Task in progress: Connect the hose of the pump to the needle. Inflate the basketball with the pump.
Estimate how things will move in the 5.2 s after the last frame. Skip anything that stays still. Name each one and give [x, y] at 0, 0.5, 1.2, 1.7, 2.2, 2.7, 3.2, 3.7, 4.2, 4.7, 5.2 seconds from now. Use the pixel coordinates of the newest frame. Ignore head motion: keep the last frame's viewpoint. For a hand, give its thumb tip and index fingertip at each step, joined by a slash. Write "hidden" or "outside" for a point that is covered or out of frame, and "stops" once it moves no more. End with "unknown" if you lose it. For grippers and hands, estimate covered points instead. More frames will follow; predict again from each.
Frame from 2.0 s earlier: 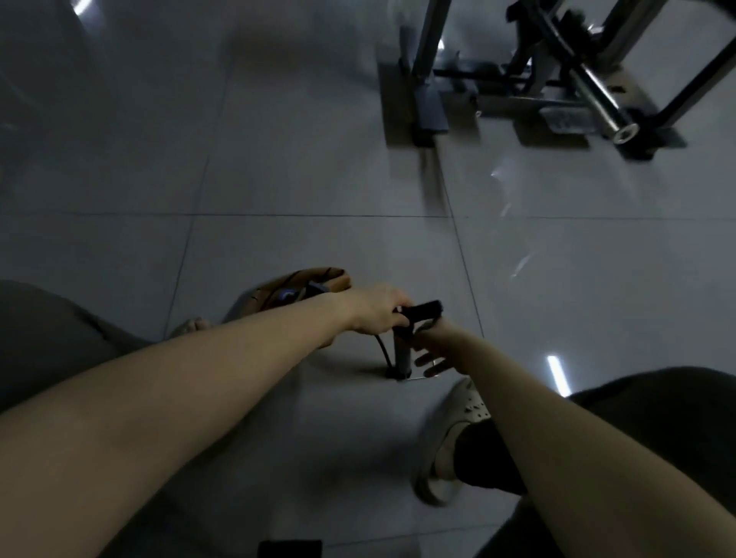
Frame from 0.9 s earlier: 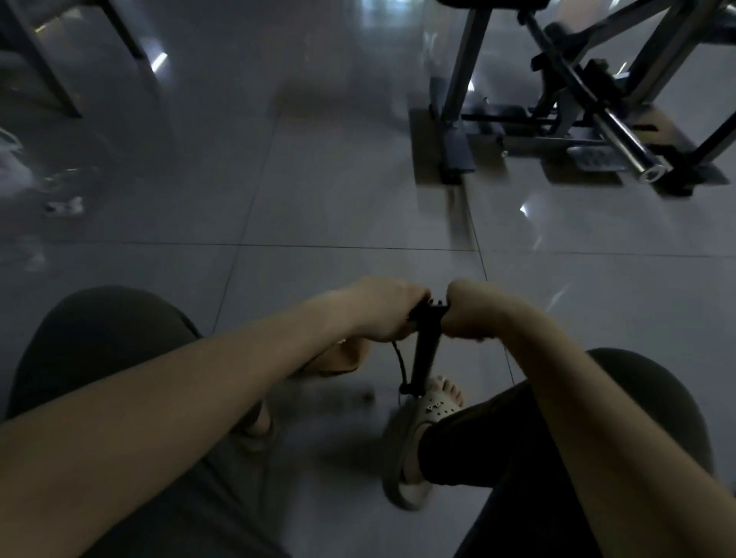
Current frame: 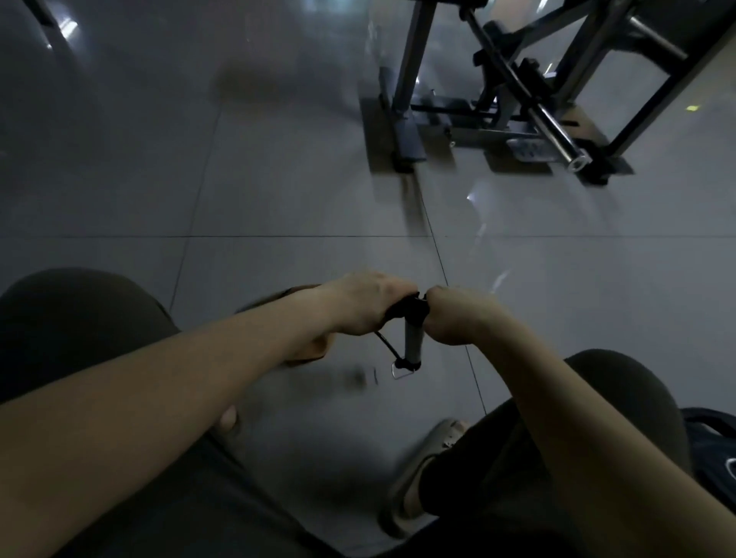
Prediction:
black hand air pump with hose: [413, 328] [386, 317] [355, 294] [373, 360] [370, 373] [382, 334] [374, 374] [388, 318] [378, 357] [374, 364] [377, 347]
left hand: [402, 307]/[406, 306] [378, 291]/[367, 289] [334, 234]/[323, 247] [369, 340]/[366, 335] [359, 348]/[369, 333] [375, 293]/[381, 289] [364, 362]/[367, 350] [367, 280]/[381, 268] [368, 332]/[371, 328] [366, 344]/[373, 335] [368, 322]/[366, 319]
right hand: [426, 322]/[430, 319] [413, 300]/[402, 290] [404, 363]/[396, 370] [424, 334]/[419, 337] [383, 383]/[387, 356] [410, 307]/[405, 295] [382, 361]/[385, 351] [421, 295]/[409, 268] [397, 357]/[398, 335] [390, 361]/[382, 341] [407, 329]/[402, 330]

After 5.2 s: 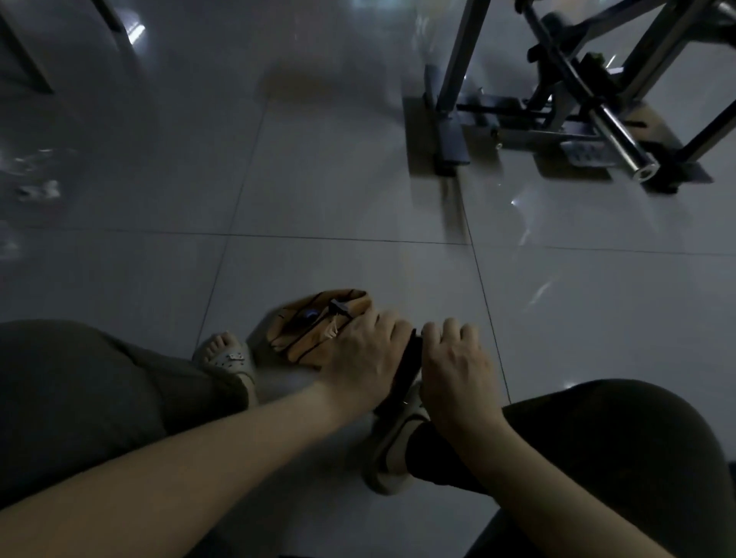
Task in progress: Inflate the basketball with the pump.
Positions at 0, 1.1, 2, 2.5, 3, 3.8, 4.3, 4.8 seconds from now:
black hand air pump with hose: [406, 370] [420, 359] [411, 376] [408, 367] [399, 381] [410, 359] [405, 370] [422, 338]
left hand: [398, 344]/[395, 340] [416, 329]/[413, 324] [408, 350]/[409, 348] [408, 305]/[407, 337] [394, 355]/[390, 371] [412, 314]/[395, 334] [398, 328]/[394, 343] [433, 293]/[420, 290]
right hand: [439, 355]/[434, 354] [448, 339]/[447, 344] [422, 372]/[423, 366] [423, 325]/[434, 350] [419, 354]/[420, 352] [421, 314]/[420, 359] [416, 321]/[424, 361] [442, 298]/[451, 298]

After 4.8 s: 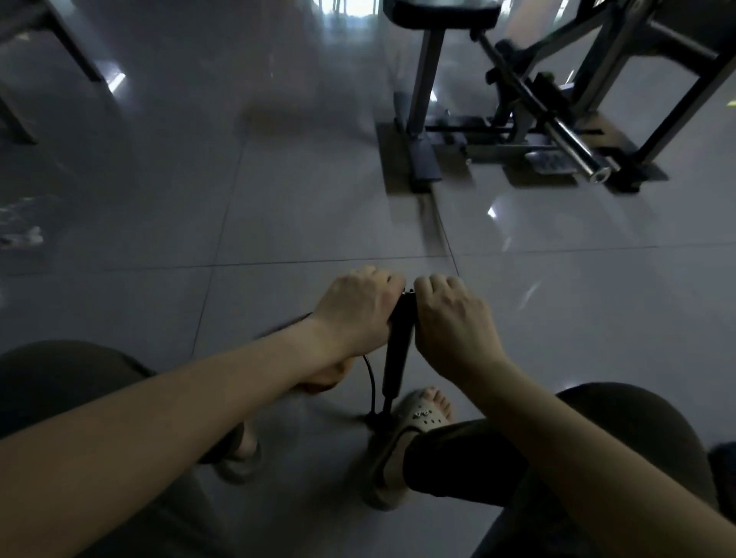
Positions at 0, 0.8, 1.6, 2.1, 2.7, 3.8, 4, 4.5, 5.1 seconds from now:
black hand air pump with hose: [398, 347] [391, 381] [392, 400] [396, 378] [394, 397] [396, 380] [394, 394] [396, 379] [391, 387]
left hand: [403, 304]/[393, 302] [377, 352]/[389, 345] [386, 378]/[386, 378] [393, 351]/[391, 348] [391, 379]/[388, 369] [384, 349]/[382, 357] [383, 372]/[383, 371] [379, 343]/[392, 339] [367, 365]/[370, 358]
right hand: [413, 308]/[423, 308] [409, 364]/[407, 357] [394, 379]/[397, 373] [411, 370]/[410, 360] [413, 382]/[408, 382] [424, 378]/[421, 371] [418, 394]/[417, 384] [420, 358]/[424, 354] [423, 373]/[427, 379]

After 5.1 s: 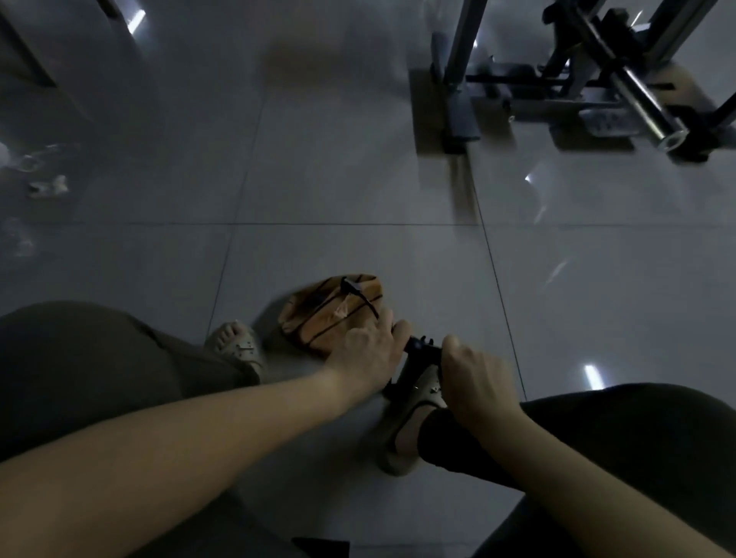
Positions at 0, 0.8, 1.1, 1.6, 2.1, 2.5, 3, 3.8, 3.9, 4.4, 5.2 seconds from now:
black hand air pump with hose: [413, 366] [426, 334] [423, 356] [412, 368] [429, 347] [411, 390] [415, 374] [413, 378] [411, 384] [428, 333] [412, 380]
left hand: [389, 341]/[392, 333] [403, 287]/[415, 280] [409, 334]/[413, 315] [397, 363]/[400, 319] [423, 316]/[438, 285] [411, 372]/[416, 326] [412, 370]/[418, 336] [406, 355]/[408, 349] [402, 361]/[404, 353] [431, 285]/[426, 286] [405, 363]/[404, 358]
right hand: [448, 354]/[452, 361] [480, 304]/[478, 299] [464, 360]/[458, 342] [432, 367]/[435, 355] [476, 333]/[462, 310] [424, 380]/[432, 339] [422, 372]/[420, 353] [431, 372]/[431, 362] [427, 373]/[426, 365] [466, 304]/[461, 303] [435, 377]/[432, 374]

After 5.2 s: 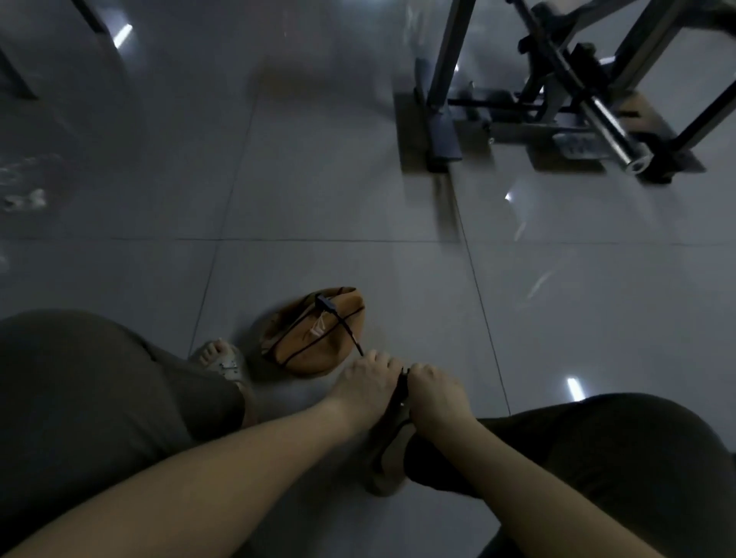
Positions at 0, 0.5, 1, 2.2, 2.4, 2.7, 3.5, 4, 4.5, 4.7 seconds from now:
black hand air pump with hose: [399, 394] [407, 372] [401, 386] [399, 391] [410, 363] [406, 381] [411, 362] [404, 380] [402, 386] [407, 371]
left hand: [392, 376]/[390, 371] [399, 346]/[401, 338] [390, 360]/[393, 360] [387, 365]/[391, 366] [401, 324]/[402, 327] [395, 351]/[394, 356] [414, 322]/[407, 326] [391, 360]/[394, 357] [392, 370]/[393, 367] [403, 335]/[402, 336]
right hand: [422, 390]/[419, 388] [423, 352]/[438, 354] [411, 376]/[413, 373] [414, 383]/[411, 378] [441, 349]/[434, 340] [427, 375]/[424, 368] [443, 351]/[437, 341] [430, 370]/[420, 377] [413, 383]/[413, 377] [425, 362]/[429, 355]

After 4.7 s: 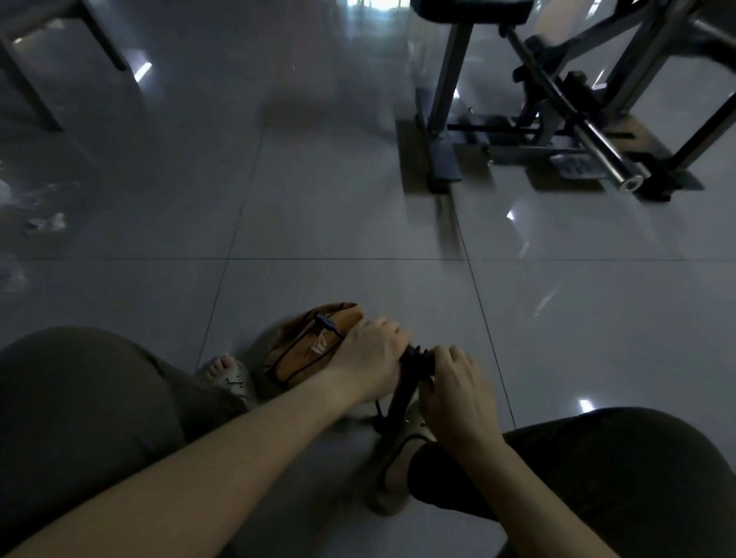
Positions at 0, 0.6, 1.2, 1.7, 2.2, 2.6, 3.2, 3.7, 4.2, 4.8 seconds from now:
black hand air pump with hose: [406, 385] [405, 397] [402, 389] [410, 390] [404, 405] [413, 367] [404, 401] [410, 365] [406, 391] [409, 370]
left hand: [401, 349]/[401, 350] [394, 383]/[393, 382] [391, 365]/[393, 369] [402, 377]/[396, 377] [395, 389]/[395, 381] [412, 334]/[405, 326] [391, 398]/[389, 388] [408, 320]/[406, 304] [399, 380]/[393, 377] [406, 326]/[405, 323]
right hand: [424, 377]/[428, 369] [423, 397]/[421, 395] [414, 381]/[418, 376] [427, 377]/[424, 378] [418, 397]/[419, 393] [432, 350]/[440, 333] [417, 397]/[421, 387] [438, 339]/[444, 318] [422, 386]/[424, 376] [436, 351]/[437, 333]

